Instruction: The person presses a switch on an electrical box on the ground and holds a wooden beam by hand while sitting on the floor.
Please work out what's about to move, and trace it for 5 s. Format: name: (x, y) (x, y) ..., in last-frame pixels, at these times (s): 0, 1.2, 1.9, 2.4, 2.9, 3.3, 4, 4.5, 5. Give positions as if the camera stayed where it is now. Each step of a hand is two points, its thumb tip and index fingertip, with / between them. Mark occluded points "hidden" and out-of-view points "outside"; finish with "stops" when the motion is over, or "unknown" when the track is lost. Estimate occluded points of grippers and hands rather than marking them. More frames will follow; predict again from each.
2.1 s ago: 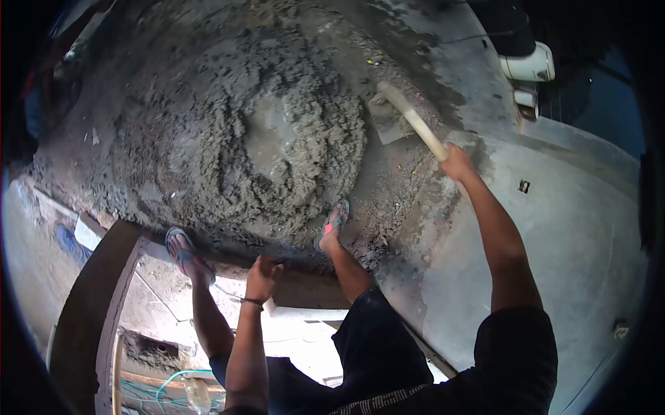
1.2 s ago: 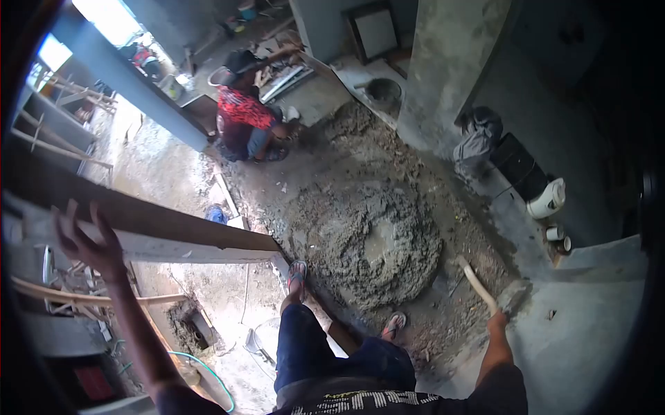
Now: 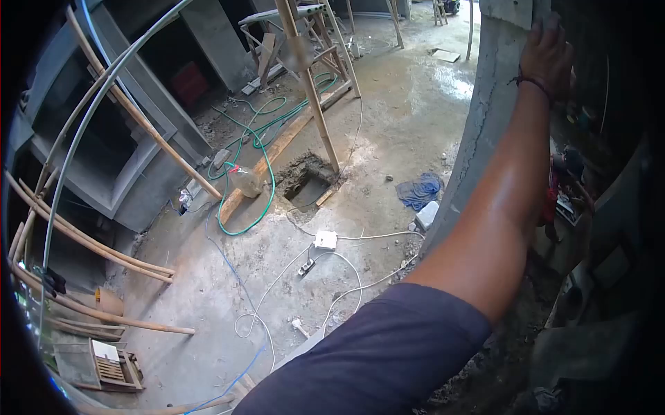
right hand: outside/(464, 414) outside outside outside outside outside outside stops

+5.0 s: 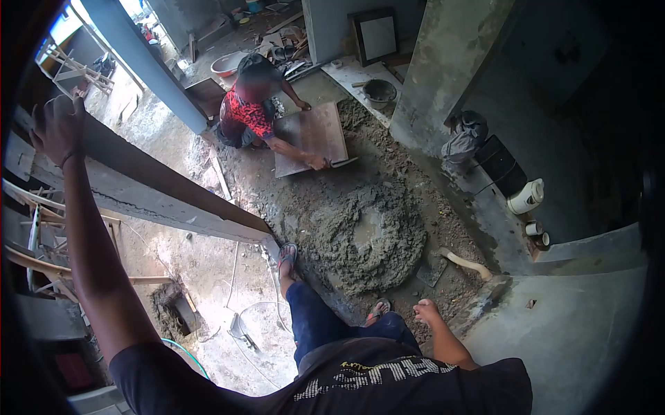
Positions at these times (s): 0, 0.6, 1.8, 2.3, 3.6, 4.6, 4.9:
right hand: (414, 308)/(418, 304) (412, 308)/(416, 304) (408, 305)/(412, 300) (408, 301)/(412, 297) (405, 302)/(409, 298) stops

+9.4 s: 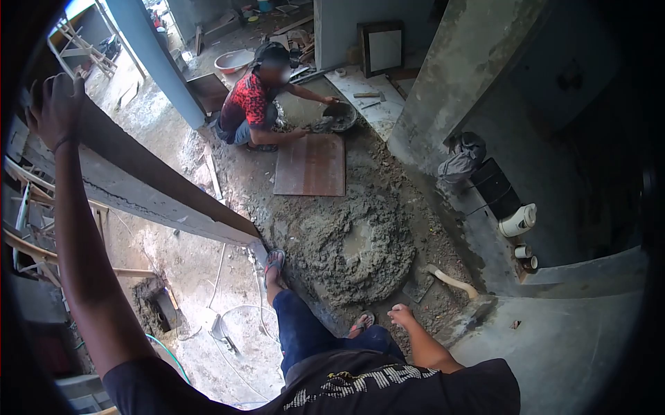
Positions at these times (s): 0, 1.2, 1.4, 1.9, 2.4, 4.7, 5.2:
left hand: (73, 81)/(59, 77) (76, 81)/(58, 74) (78, 79)/(60, 72) (78, 77)/(59, 69) (79, 78)/(59, 70) (81, 81)/(67, 86) (88, 94)/(75, 93)
right hand: (388, 313)/(391, 309) (413, 242)/(372, 245) (540, 261)/(440, 267) (539, 309)/(409, 316) (477, 386)/(374, 372) (379, 325)/(379, 324) (354, 343)/(355, 343)

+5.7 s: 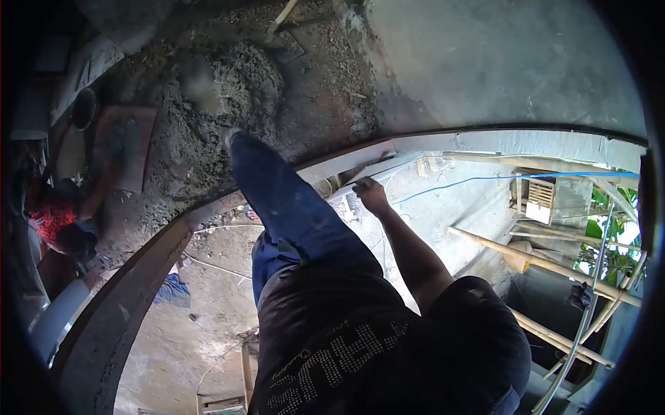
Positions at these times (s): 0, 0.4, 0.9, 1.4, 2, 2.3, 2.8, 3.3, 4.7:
right hand: (354, 186)/(357, 184) (326, 213)/(333, 209) (207, 192)/(211, 172) (193, 188)/(196, 168) (193, 182)/(197, 165) stops

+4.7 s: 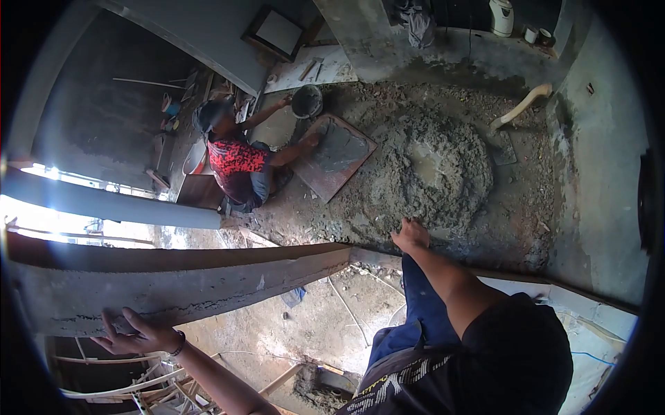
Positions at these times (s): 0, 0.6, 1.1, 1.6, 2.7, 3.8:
left hand: (120, 311)/(103, 312) (120, 312)/(103, 312) (120, 313)/(104, 312) (134, 290)/(111, 291) (138, 304)/(105, 309) (286, 323)/(281, 311)
right hand: (395, 232)/(406, 223) (394, 231)/(406, 222) (394, 231)/(406, 222) (393, 238)/(402, 223) (499, 327)/(511, 318) (341, 384)/(346, 384)

